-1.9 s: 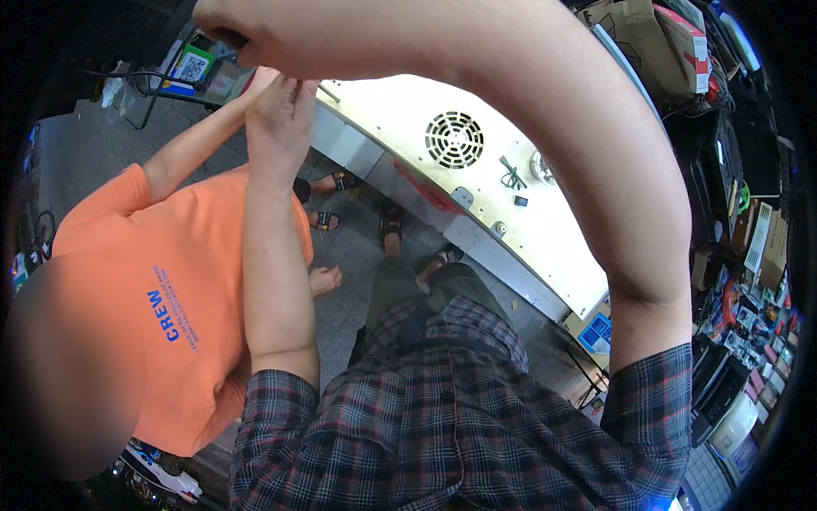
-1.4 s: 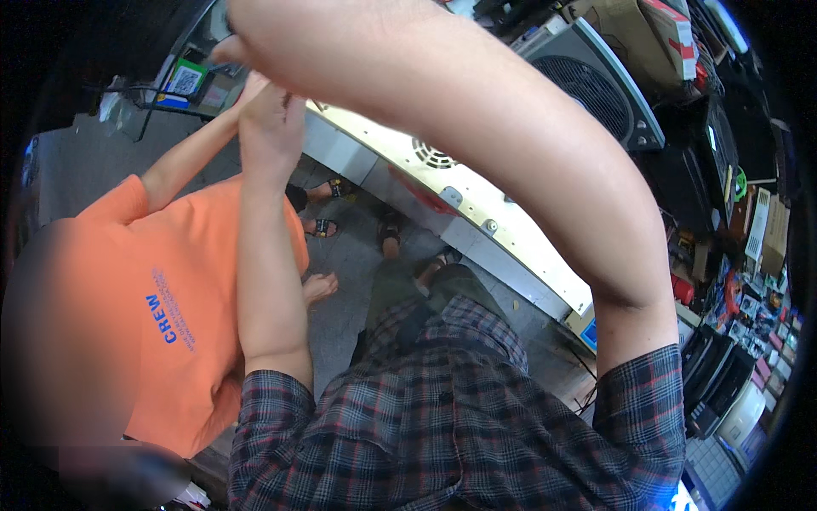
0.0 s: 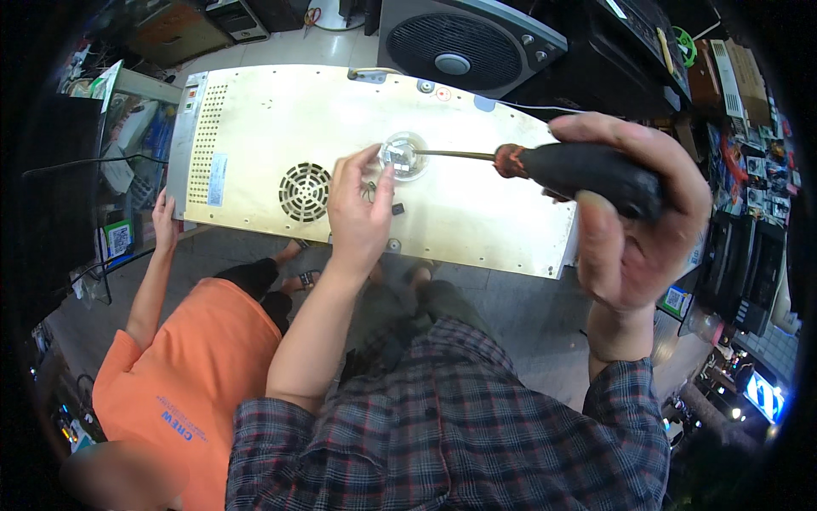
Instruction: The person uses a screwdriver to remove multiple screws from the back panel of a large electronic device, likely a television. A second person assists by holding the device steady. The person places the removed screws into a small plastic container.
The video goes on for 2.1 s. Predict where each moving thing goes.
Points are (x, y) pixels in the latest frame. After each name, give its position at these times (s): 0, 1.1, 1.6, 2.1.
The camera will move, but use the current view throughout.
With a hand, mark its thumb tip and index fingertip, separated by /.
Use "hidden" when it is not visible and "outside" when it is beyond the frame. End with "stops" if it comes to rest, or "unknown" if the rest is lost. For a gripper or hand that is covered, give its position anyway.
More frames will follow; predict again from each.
long screwdriver with black and orange handle: (526, 162) (477, 165) (470, 165) (314, 41)
left hand: (394, 177)/(369, 141) (296, 171)/(308, 164) (297, 174)/(309, 164) (256, 83)/(272, 64)
right hand: (577, 207)/(619, 114) (590, 202)/(608, 112) (562, 202)/(588, 115) (332, 34)/outside

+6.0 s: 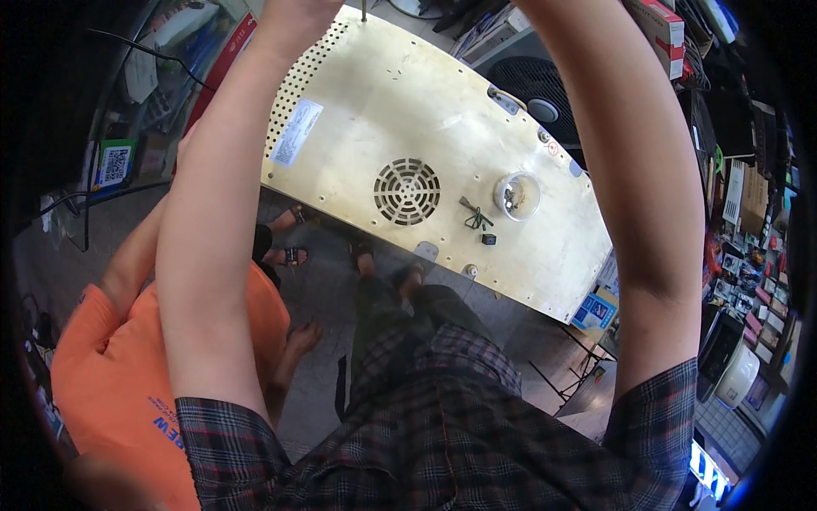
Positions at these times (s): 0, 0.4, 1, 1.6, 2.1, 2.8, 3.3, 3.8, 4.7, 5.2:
long screwdriver with black and orange handle: (364, 9) (364, 8) (368, 4) (362, 7) (363, 11) (369, 12) (685, 242) (661, 260) (663, 265) (662, 299)
left hand: outside outside outside outside outside outside (527, 198)/(547, 149) (504, 223)/(527, 165) (485, 230)/(473, 202) (508, 220)/(521, 214)

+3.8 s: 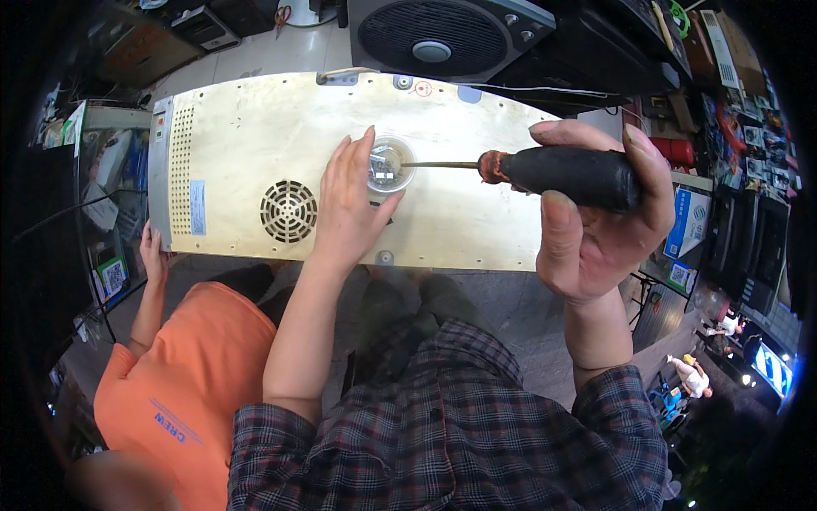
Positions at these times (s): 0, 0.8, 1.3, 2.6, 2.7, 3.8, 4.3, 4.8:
long screwdriver with black and orange handle: (508, 167) (506, 177) (596, 224) (516, 306) (500, 314) (433, 321) (434, 324) (406, 316)
left hand: (397, 196)/(373, 130) (347, 220)/(332, 197) (373, 197)/(397, 181) (368, 278)/(380, 268) (369, 276)/(383, 265) (363, 268)/(380, 260) (365, 269)/(381, 260) (361, 273)/(374, 259)
right hand: (539, 199)/(631, 120) (543, 203)/(633, 109) (684, 300)/(761, 220) (549, 365)/(619, 315) (531, 373)/(600, 335) (452, 382)/(448, 381) (452, 380)/(437, 383) (407, 386)/(367, 388)

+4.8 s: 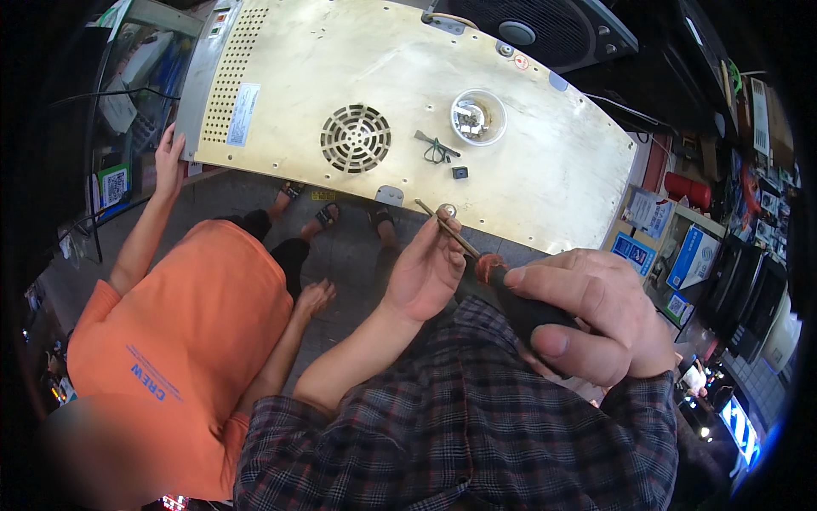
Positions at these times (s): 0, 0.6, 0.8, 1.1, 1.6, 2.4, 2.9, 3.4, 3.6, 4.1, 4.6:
long screwdriver with black and orange handle: (493, 271) (481, 263) (460, 267) (488, 257) (481, 261) (482, 257) (583, 292) (612, 185) (605, 180) (646, 224) (631, 279)
left hand: (419, 223)/(440, 211) (426, 220)/(446, 214) (432, 206)/(456, 205) (432, 211)/(458, 198) (425, 211)/(456, 201) (433, 223)/(450, 214) (497, 209)/(534, 221) (433, 145)/(431, 136) (423, 157)/(421, 149) (455, 139)/(466, 131) (440, 137)/(460, 135)
right hand: (518, 342)/(519, 333) (504, 338)/(483, 318) (537, 319)/(501, 295) (544, 323)/(509, 298) (508, 355)/(525, 279) (508, 329)/(509, 282) (600, 377)/(632, 353) (619, 248)/(657, 201) (608, 242)/(649, 199) (641, 319)/(699, 269) (662, 371)/(708, 316)

